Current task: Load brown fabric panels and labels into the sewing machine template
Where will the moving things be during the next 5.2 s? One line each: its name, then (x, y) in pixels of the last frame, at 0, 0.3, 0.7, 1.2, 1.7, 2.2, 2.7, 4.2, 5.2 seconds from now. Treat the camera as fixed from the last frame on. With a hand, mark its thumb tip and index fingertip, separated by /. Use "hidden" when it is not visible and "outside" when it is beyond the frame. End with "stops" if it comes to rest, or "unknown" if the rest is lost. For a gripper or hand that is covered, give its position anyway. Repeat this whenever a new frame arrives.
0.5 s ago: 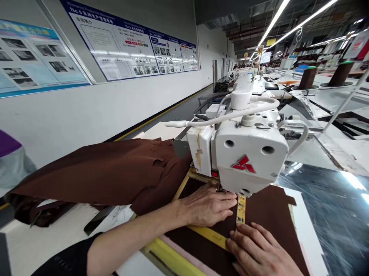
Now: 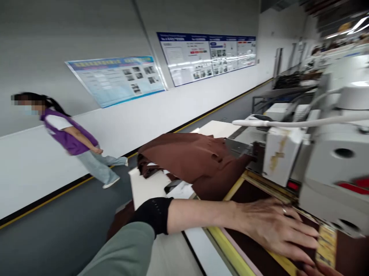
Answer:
brown fabric panel: (300, 238) (299, 234) (321, 255) (316, 253) (314, 251) (318, 253) (317, 252) (329, 249) (321, 237)
left hand: (308, 260)/(312, 249) (309, 252)/(314, 235) (299, 257)/(319, 244) (293, 256)/(300, 249) (297, 271)/(305, 270) (303, 272)/(304, 272) (302, 267)/(302, 269) (291, 270)/(309, 242) (288, 261)/(298, 243)

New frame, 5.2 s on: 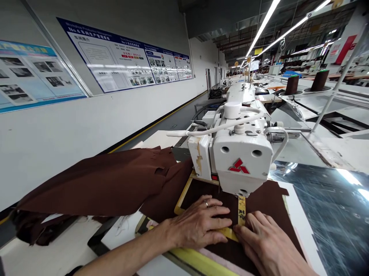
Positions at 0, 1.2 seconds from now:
brown fabric panel: (242, 211) (235, 207)
left hand: (228, 246)/(232, 225) (231, 212)/(239, 200)
right hand: (244, 235)/(242, 238) (254, 211)/(248, 209)

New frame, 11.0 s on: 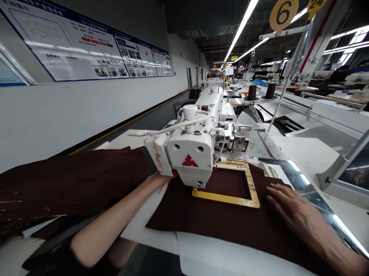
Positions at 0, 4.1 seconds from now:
brown fabric panel: (236, 211) (248, 200)
right hand: (271, 202)/(266, 191) (274, 238)/(264, 215)

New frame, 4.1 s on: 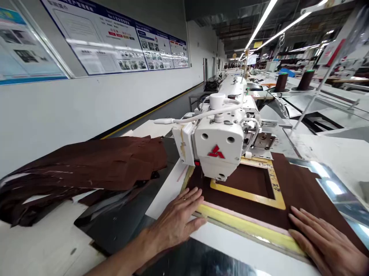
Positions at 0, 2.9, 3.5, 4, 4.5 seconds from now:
brown fabric panel: (271, 198) (267, 199) (264, 188) stops
left hand: (202, 221)/(206, 196) (212, 212)/(218, 209) (218, 209)/(221, 202) (221, 204)/(223, 193) (210, 198)/(215, 190)

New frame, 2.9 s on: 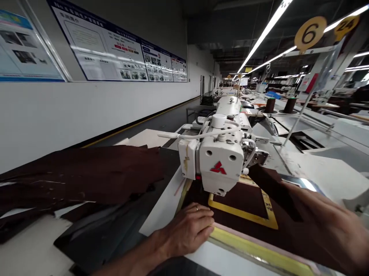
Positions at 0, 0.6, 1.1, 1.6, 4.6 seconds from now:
brown fabric panel: (265, 215) (262, 203) (264, 202) (263, 202) (262, 203)
left hand: (213, 228)/(218, 225) (218, 225)/(221, 218) (220, 220)/(223, 208) (210, 213)/(215, 205) unknown

